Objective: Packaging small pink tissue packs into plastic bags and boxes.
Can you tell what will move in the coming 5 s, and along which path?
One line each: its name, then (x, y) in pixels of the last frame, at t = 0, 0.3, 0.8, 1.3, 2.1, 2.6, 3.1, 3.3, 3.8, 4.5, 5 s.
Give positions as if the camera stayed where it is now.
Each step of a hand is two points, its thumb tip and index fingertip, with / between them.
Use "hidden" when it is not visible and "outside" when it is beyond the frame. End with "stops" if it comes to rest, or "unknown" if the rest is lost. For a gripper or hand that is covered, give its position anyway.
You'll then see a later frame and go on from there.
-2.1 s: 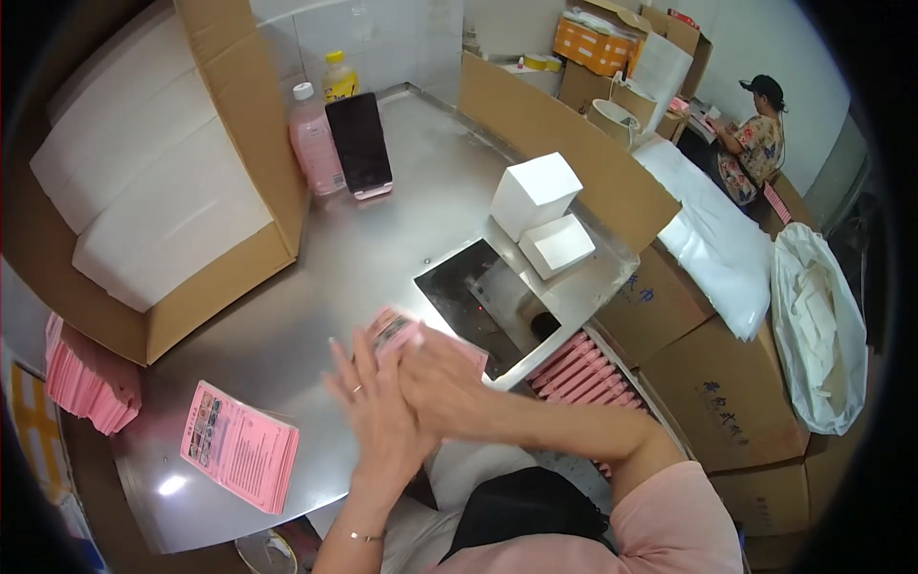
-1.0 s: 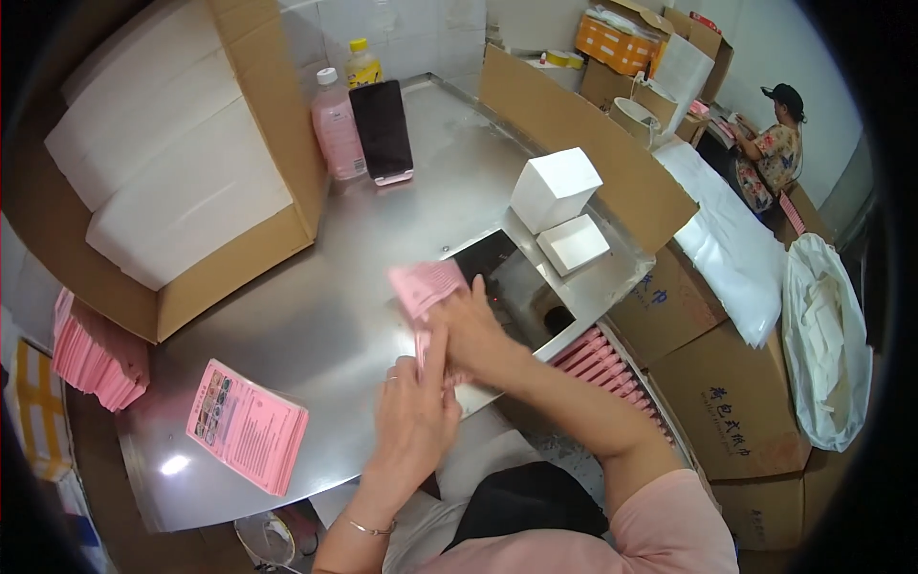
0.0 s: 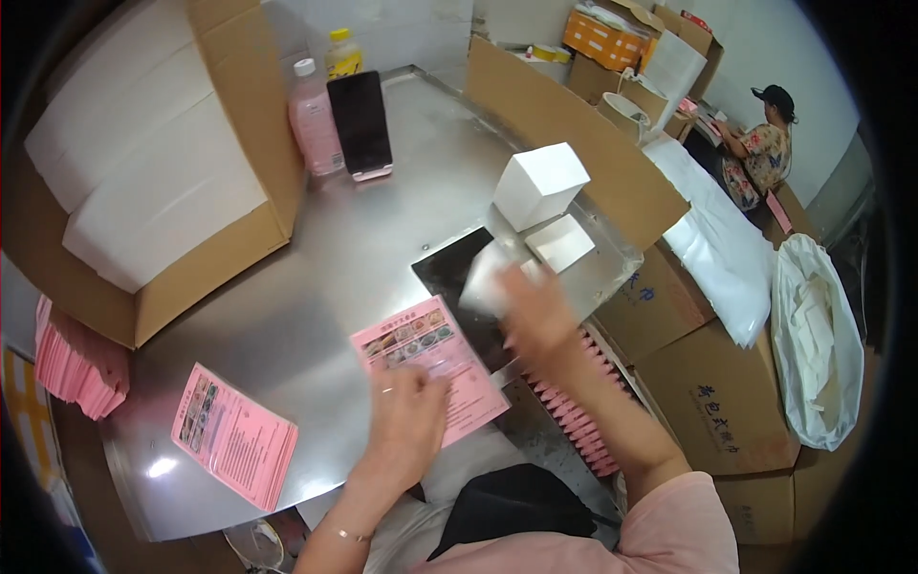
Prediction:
pink printed tissue wrapper: (430, 366) (395, 363) (405, 363) (411, 345) (447, 382) (434, 318) (515, 298) (515, 298) hidden hidden hidden
pink printed tissue wrapper: (234, 435) (234, 435) (234, 435) (234, 435) (234, 435) (234, 435) (244, 395) (246, 417) (386, 377) (380, 371) (404, 371)
white tissue stack: (541, 185) (541, 185) (541, 185) (541, 185) (541, 185) (541, 185) (532, 189) (543, 213) (551, 212) stops
small bunch of white tissues: (496, 278) (619, 205) (556, 233) hidden hidden hidden hidden hidden hidden hidden hidden
small bunch of white tissues: hidden hidden hidden (561, 240) (464, 323) hidden hidden hidden hidden hidden hidden
small bunch of white tissues: hidden hidden hidden hidden hidden hidden hidden hidden (557, 196) (382, 356) (399, 392)
left hand: (431, 420)/(431, 383) (410, 422)/(386, 371) (409, 423)/(383, 364) (431, 411)/(384, 354) (459, 427)/(430, 386) (405, 430)/(385, 373) (251, 429)/(230, 398) (238, 433)/(227, 420) (399, 402)/(393, 391) (416, 401)/(385, 354) (431, 413)/(392, 381)
right hand: (521, 310)/(508, 284) (595, 253)/(590, 225) (551, 254)/(555, 241) (425, 378)/(413, 351) (496, 357)/(469, 325) (431, 331)/(428, 314) (532, 201)/(546, 164) (532, 231)/(547, 193) (558, 213)/(554, 194) (459, 347)/(447, 322) (550, 214)/(552, 207)

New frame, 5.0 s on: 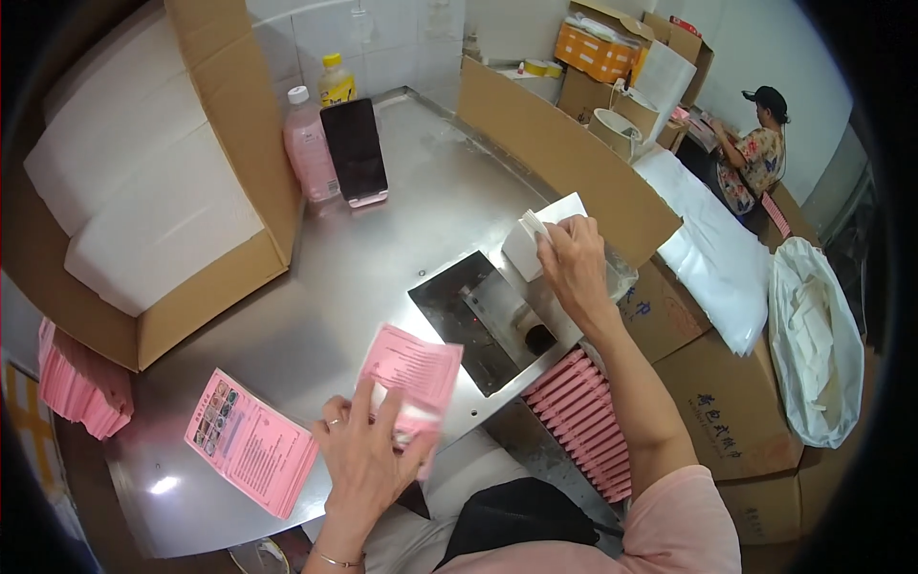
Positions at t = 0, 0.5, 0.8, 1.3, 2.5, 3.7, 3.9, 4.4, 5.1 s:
pink printed tissue wrapper: (406, 395) (411, 403) (412, 387) (468, 325) hidden hidden hidden hidden hidden
pink printed tissue wrapper: (252, 441) (252, 441) (252, 441) (252, 441) (404, 385) (416, 384) (410, 331) (488, 312) hidden
small bunch of white tissues: (548, 221) (556, 221) (420, 436) hidden hidden hidden hidden hidden hidden
left hand: (433, 434)/(394, 403) (406, 417)/(389, 394) (412, 436)/(388, 389) (332, 462)/(326, 437) (424, 427)/(396, 385) (391, 436)/(379, 381) (429, 437)/(416, 374) (422, 532)/(389, 491) (257, 454)/(245, 451)
right hand: (543, 237)/(546, 230) (559, 247)/(552, 217) (426, 448)/(403, 421) (490, 335)/(487, 325) (482, 330)/(480, 300) (439, 431)/(416, 413) (420, 357)/(408, 337) (499, 305)/(489, 286) (537, 243)/(538, 233)

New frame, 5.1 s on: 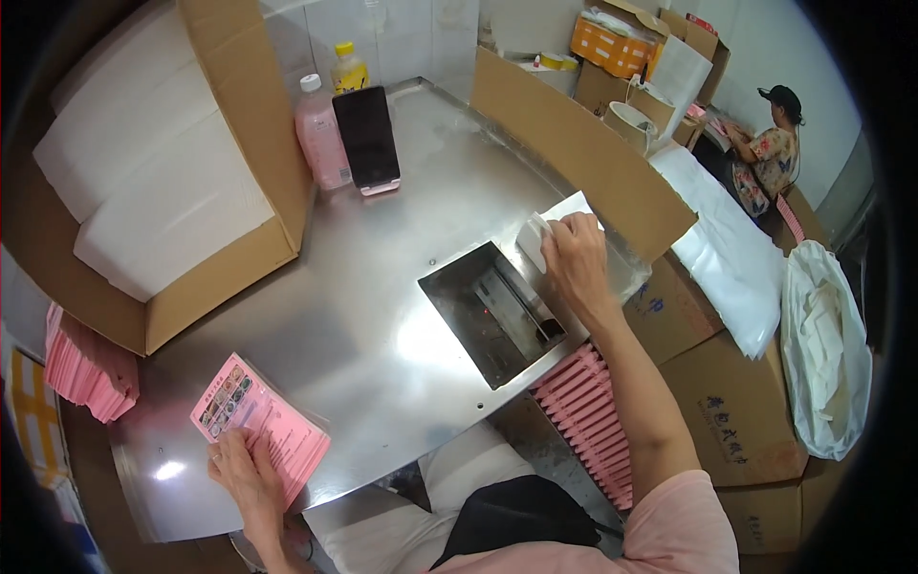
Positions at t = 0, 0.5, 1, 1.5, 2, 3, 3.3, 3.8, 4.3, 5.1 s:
pink printed tissue wrapper: (261, 428) (413, 371) (412, 374) (441, 394) (476, 315) hidden hidden hidden hidden hidden
pink printed tissue wrapper: hidden (255, 432) (255, 432) (255, 432) (255, 432) (411, 358) (401, 371) (428, 375) (421, 332) (525, 320)
pink printed tissue wrapper: hidden hidden hidden hidden hidden (261, 436) (261, 436) (261, 436) (261, 436) (367, 393)
small bunch of white tissues: (559, 217) (423, 409) (397, 385) hidden hidden hidden hidden hidden hidden hidden
small bunch of white tissues: hidden hidden (560, 216) (460, 322) hidden hidden hidden hidden hidden hidden
left hand: (258, 441)/(247, 437) (432, 433)/(399, 375) (427, 404)/(397, 369) (432, 430)/(422, 383) (381, 454)/(380, 420) (434, 422)/(392, 364) (425, 411)/(393, 365) (439, 412)/(420, 380) (415, 425)/(398, 363) (360, 423)/(359, 401)
right hand: (547, 235)/(548, 224) (441, 432)/(425, 411) (547, 243)/(554, 232) (492, 357)/(475, 329) (488, 317)/(484, 316) (427, 403)/(409, 375) (493, 313)/(490, 293) (560, 252)/(551, 232) (428, 348)/(425, 330) (546, 253)/(550, 240)

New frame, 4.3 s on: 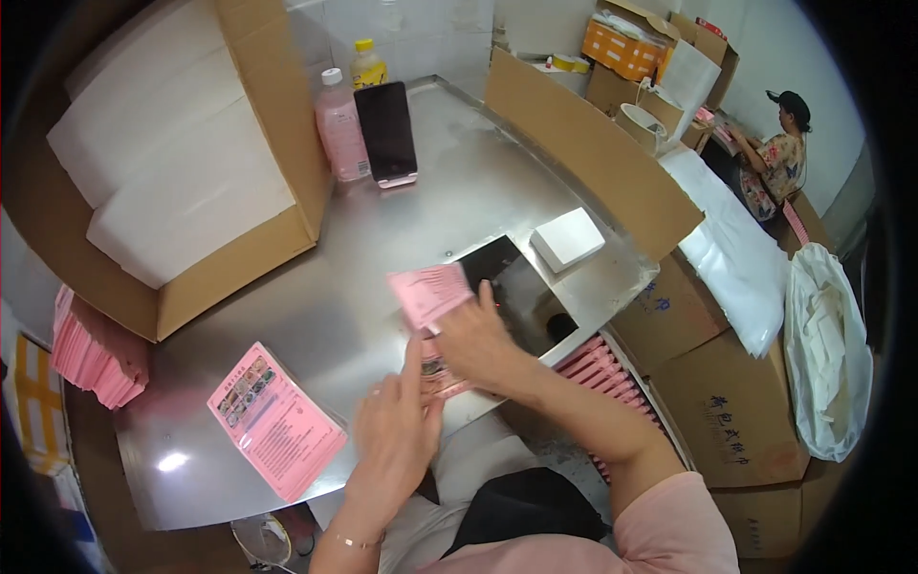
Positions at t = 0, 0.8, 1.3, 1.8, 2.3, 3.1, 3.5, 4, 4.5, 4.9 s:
pink printed tissue wrapper: (438, 323) (537, 315) hidden hidden hidden hidden hidden hidden hidden hidden
pink printed tissue wrapper: (277, 420) (388, 378) (434, 357) (419, 358) (444, 359) (485, 301) (523, 313) hidden hidden hidden
small bunch of white tissues: hidden (564, 233) (441, 405) (415, 357) hidden hidden hidden hidden hidden hidden
left hand: (431, 413)/(417, 350) (377, 410)/(376, 387) (442, 416)/(418, 368) (449, 394)/(414, 356) (452, 392)/(426, 361) (444, 436)/(444, 400) (421, 397)/(374, 358) (326, 551)/(319, 524) (96, 135)/(58, 136) (103, 121)/(66, 130)
right hand: (444, 338)/(441, 321) (560, 250)/(564, 238) (455, 420)/(425, 404) (547, 253)/(555, 234) (569, 254)/(565, 234) (491, 319)/(498, 323) (380, 309)/(369, 294) (305, 285)/(296, 258) (191, 41)/outside (187, 51)/outside

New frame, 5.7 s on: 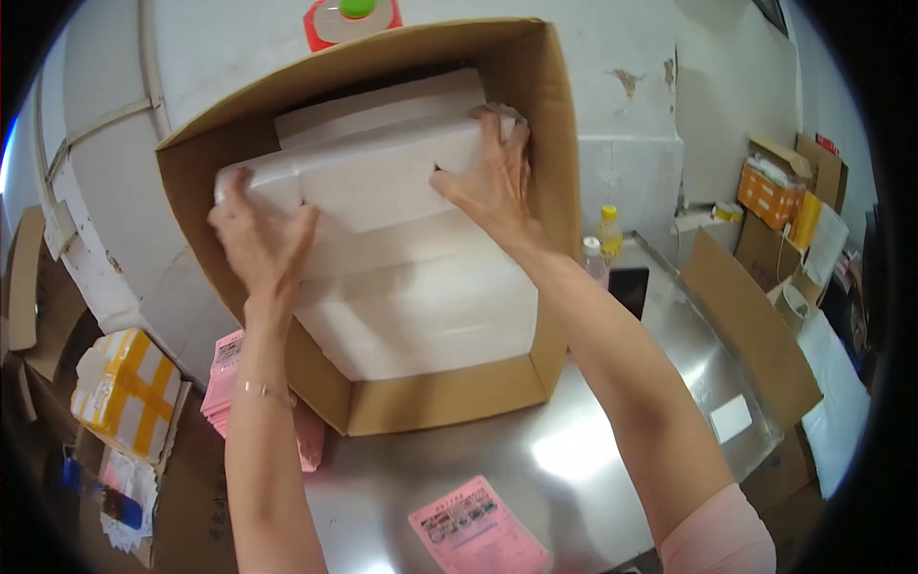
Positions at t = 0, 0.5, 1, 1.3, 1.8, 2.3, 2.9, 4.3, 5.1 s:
white tissue stack: (730, 418) (730, 418) (730, 418) (730, 418) (730, 418) (730, 418) (730, 418) (730, 418) (754, 352)
long row of white tissues: (370, 179) (552, 408) (588, 407) (582, 410) (565, 418) (571, 418) (563, 412) (529, 435) (639, 358)
left hand: (296, 210)/(242, 170) (497, 439)/(440, 396) (521, 425)/(481, 390) (513, 427)/(469, 387) (497, 436)/(437, 397) (501, 441)/(466, 401) (501, 432)/(469, 393) (520, 440)/(475, 393) (619, 352)/(617, 355)
right hand: (443, 178)/(477, 117) (611, 396)/(625, 332) (651, 412)/(654, 373) (643, 408)/(654, 372) (682, 384)/(678, 363) (638, 386)/(642, 381) (602, 426)/(623, 385) (635, 391)/(640, 361) (748, 356)/(749, 341)

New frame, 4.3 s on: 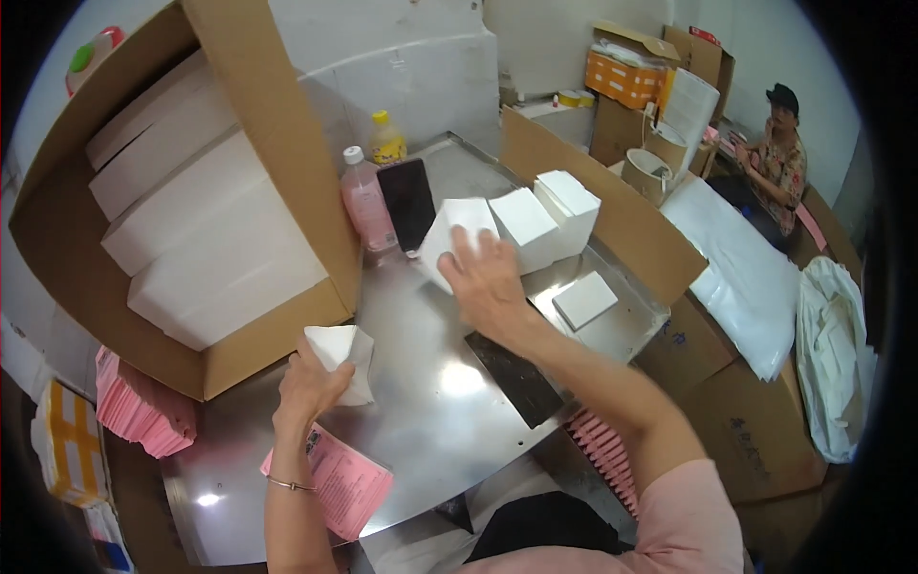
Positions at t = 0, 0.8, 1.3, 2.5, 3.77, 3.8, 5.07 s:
pink printed tissue wrapper: (336, 479) (336, 479) (336, 479) (327, 469) (449, 436) (441, 433) (501, 364)
white tissue stack: (584, 300) (607, 230) (635, 303) (606, 246) hidden hidden hidden
long row of white tissues: (341, 362) (438, 258) (481, 228) (511, 201) stops
white tissue stack: (569, 210) (569, 210) (605, 268) (594, 278) stops
white tissue stack: (525, 228) (525, 228) (558, 256) (562, 243) stops
white tissue stack: (459, 238) (480, 244) (517, 241) (536, 217) stops
left hand: (346, 369)/(296, 332) (424, 257)/(435, 260) (463, 224)/(463, 231) (324, 473)/(296, 448) (468, 453)/(443, 416) (468, 450)/(442, 416) (449, 474)/(444, 434)
right hand: (463, 294)/(452, 262) (606, 235)/(604, 220) (627, 307)/(627, 296) (588, 270)/(592, 258) (510, 384)/(503, 370) (533, 354)/(531, 338) (498, 366)/(495, 353)

